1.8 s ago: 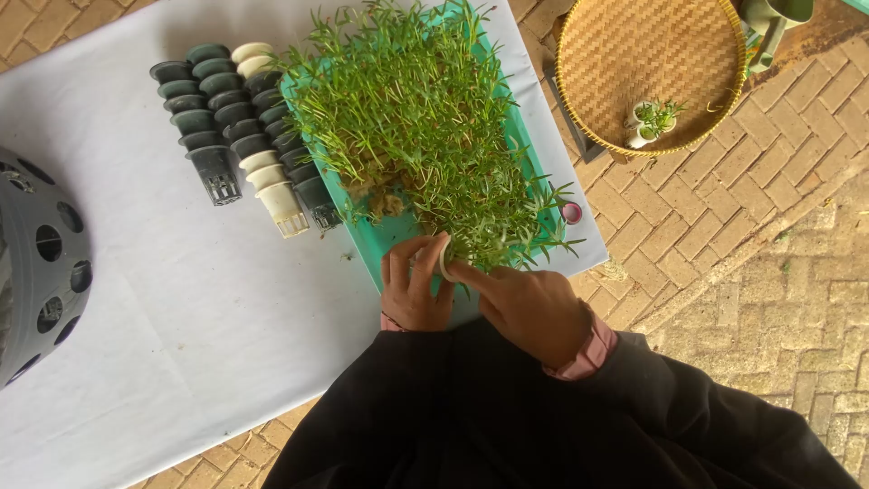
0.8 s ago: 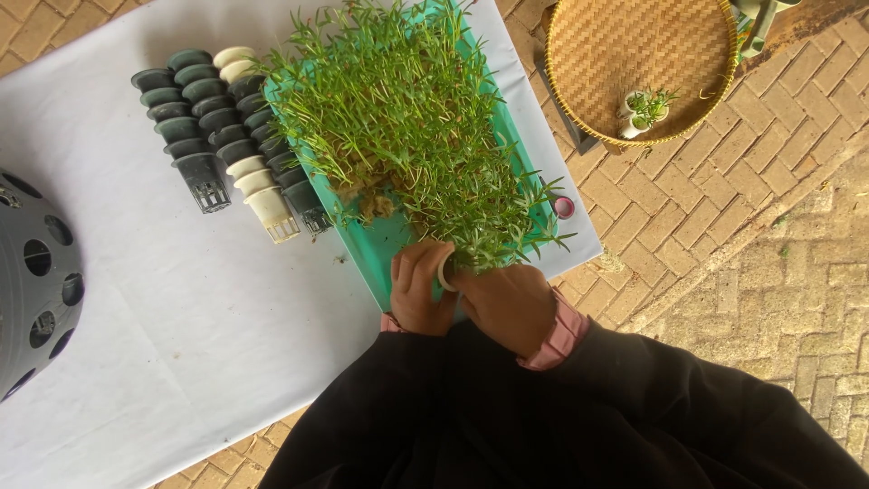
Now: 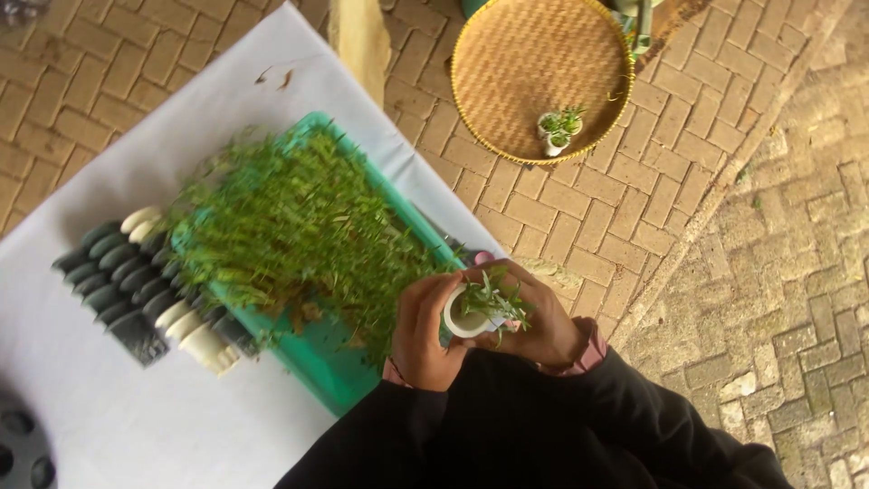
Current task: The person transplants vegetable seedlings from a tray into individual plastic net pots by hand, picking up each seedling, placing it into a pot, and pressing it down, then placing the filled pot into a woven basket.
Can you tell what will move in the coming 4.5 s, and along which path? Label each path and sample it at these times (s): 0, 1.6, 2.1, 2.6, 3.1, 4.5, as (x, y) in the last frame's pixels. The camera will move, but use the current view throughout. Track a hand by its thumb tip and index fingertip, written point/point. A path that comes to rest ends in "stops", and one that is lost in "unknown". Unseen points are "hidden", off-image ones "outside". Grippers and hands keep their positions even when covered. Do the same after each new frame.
white net pot: (468, 312) (585, 108) stops
green seedling clump: (496, 299) (596, 104) stops
left hand: (473, 317)/(457, 274) (533, 222)/(535, 208) (423, 301)/(414, 282) (298, 395)/(279, 382) (294, 404)/(277, 389) (274, 330)/(254, 306)
right hand: (471, 344)/(469, 276) (591, 135)/(613, 111) (604, 145)/(610, 125) (367, 283)/(341, 252) (321, 290)/(299, 284) (299, 291)/(284, 265)

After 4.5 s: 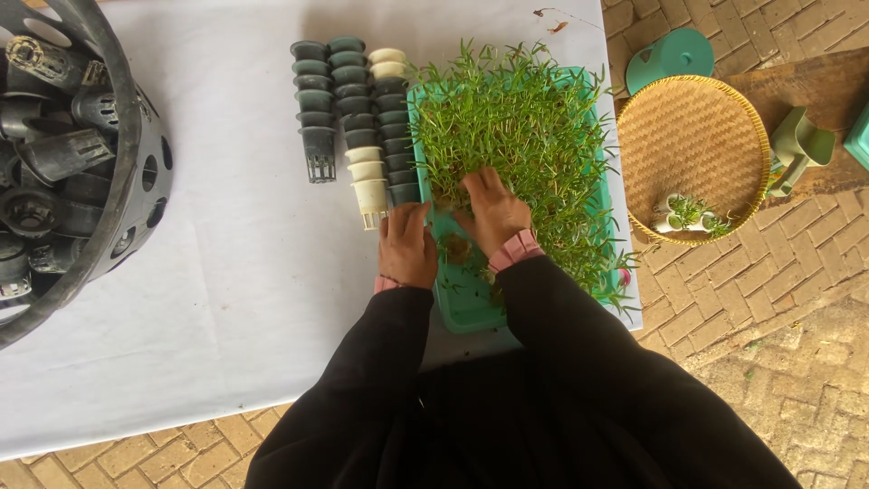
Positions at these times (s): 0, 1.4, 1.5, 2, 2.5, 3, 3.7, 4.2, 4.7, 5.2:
green seedling clump: hidden (445, 162) (446, 162) (450, 165) (448, 169) (402, 185) (388, 195) (393, 203) (439, 190) (476, 187)
left hand: (424, 233)/(428, 203) (447, 192)/(432, 181) (446, 193)/(430, 182) (443, 196)/(435, 179) (444, 202)/(435, 189) (409, 212)/(397, 195) (390, 221)/(388, 203) (392, 229)/(382, 208) (422, 226)/(414, 212) (332, 170)/(299, 155)
right hand: (454, 214)/(463, 185) (471, 194)/(469, 166) (471, 194)/(468, 169) (476, 199)/(463, 172) (467, 205)/(459, 178) (475, 226)/(467, 186) (486, 223)/(471, 205) (455, 244)/(447, 219) (432, 242)/(439, 212) (465, 230)/(477, 212)

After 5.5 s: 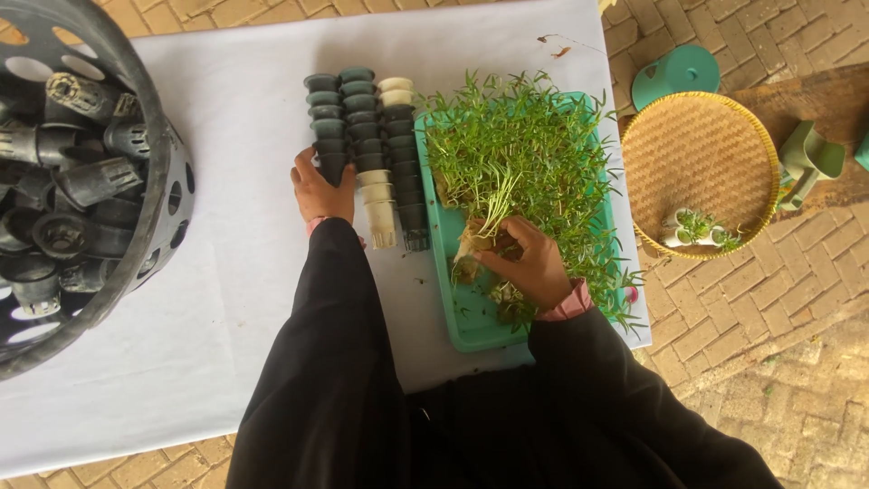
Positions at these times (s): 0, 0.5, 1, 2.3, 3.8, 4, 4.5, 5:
green seedling clump: (489, 215) (501, 212) (492, 225) (460, 255) (464, 278) (470, 291) (464, 296) (460, 286)
black net pot: (331, 164) (334, 196) (429, 259) (438, 272) (446, 271) (455, 276) stops
left hand: (351, 166)/(314, 151) (353, 200)/(305, 171) (444, 271)/(417, 234) (444, 282)/(434, 247) (453, 289)/(436, 249) (448, 293)/(445, 255) (446, 290)/(444, 255) (451, 296)/(453, 256)
right hand: (480, 255)/(494, 240) (483, 251)/(484, 215) (474, 245)/(479, 210) (457, 278)/(463, 261) (505, 286)/(498, 271) (510, 280)/(485, 242) (496, 293)/(468, 278) (480, 280)/(475, 277)

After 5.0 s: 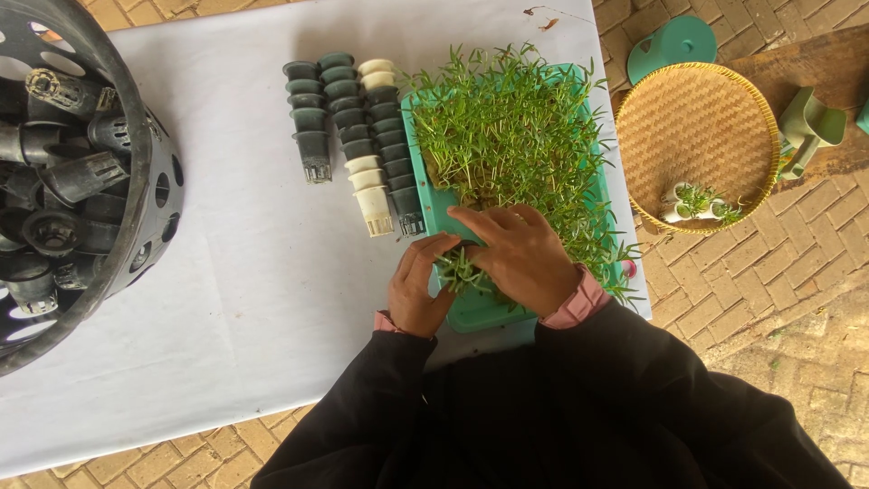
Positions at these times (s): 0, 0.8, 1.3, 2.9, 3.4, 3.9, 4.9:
green seedling clump: (460, 269) (451, 253) (460, 254) (615, 196) (650, 192) stops
black net pot: (455, 261) (458, 253) (455, 265) (610, 205) (640, 197) stops
right hand: (480, 261)/(475, 258) (485, 279)/(474, 268) (480, 285)/(476, 277) (603, 203)/(610, 204) (646, 209)/(653, 201) unknown

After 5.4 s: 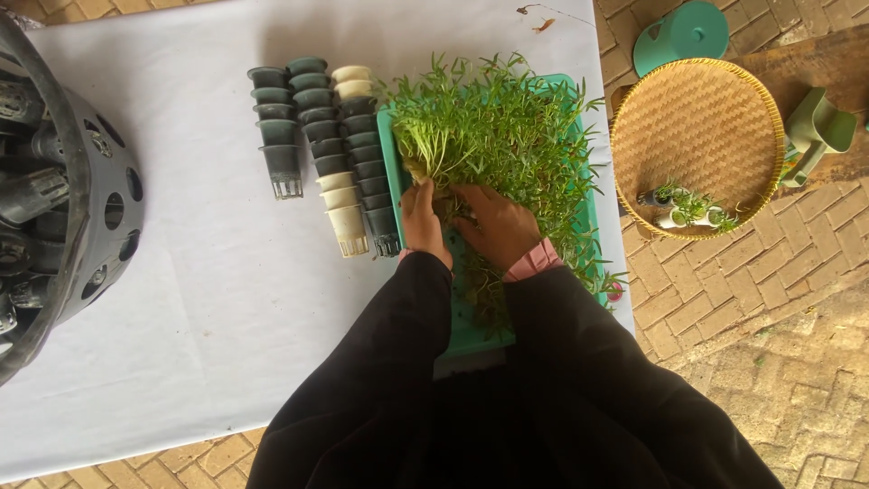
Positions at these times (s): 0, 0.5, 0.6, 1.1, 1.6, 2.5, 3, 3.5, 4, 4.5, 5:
green seedling clump: (437, 163) (441, 160) (440, 160) (437, 155) (447, 169) (403, 219) (423, 219) (449, 231) (535, 238) (659, 254) (506, 278)
dark green net pot: (282, 171) (282, 171) (282, 171) (282, 171) (282, 171) (282, 171) (282, 171) (282, 171) (298, 145) (306, 178) (428, 282)
left hand: (431, 191)/(424, 176) (421, 180)/(428, 178) (421, 181)/(427, 179) (420, 174)/(422, 175) (429, 190)/(420, 177) (406, 222)/(401, 208) (415, 240)/(409, 228) (431, 242)/(418, 236) (304, 138)/(259, 120) (323, 182)/(269, 139) (425, 298)/(405, 265)
right hand: (457, 222)/(455, 188) (453, 222)/(456, 190) (455, 221)/(459, 188) (452, 219)/(455, 191) (451, 220)/(461, 196) (446, 248)/(448, 202) (433, 280)/(434, 231) (421, 292)/(426, 214) (504, 284)/(513, 232) (595, 292)/(625, 243) (481, 315)/(491, 268)

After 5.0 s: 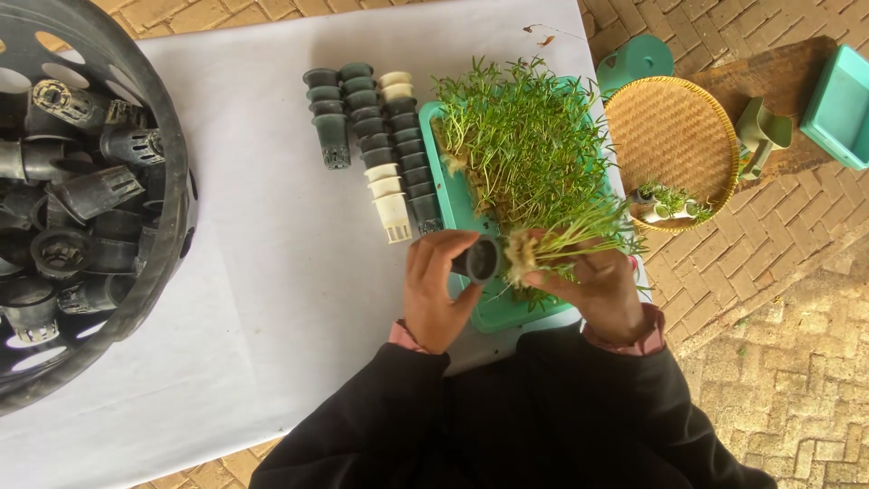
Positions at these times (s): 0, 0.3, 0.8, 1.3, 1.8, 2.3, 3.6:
green seedling clump: (554, 242) (525, 253) (512, 258) (484, 268) (465, 260) (456, 260) (535, 265)
dark green net pot: (477, 259) (476, 267) (475, 269) (476, 275) (457, 268) (452, 273) (556, 272)
left hand: (479, 272)/(468, 235) (477, 282)/(481, 242) (479, 282)/(478, 245) (484, 289)/(478, 257) (475, 287)/(463, 249) (467, 294)/(453, 253) (563, 282)/(564, 245)
right hand: (535, 279)/(539, 235) (500, 282)/(502, 246) (492, 280)/(499, 253) (493, 272)/(490, 258) (500, 287)/(497, 277) (486, 290)/(484, 282) (602, 292)/(611, 248)

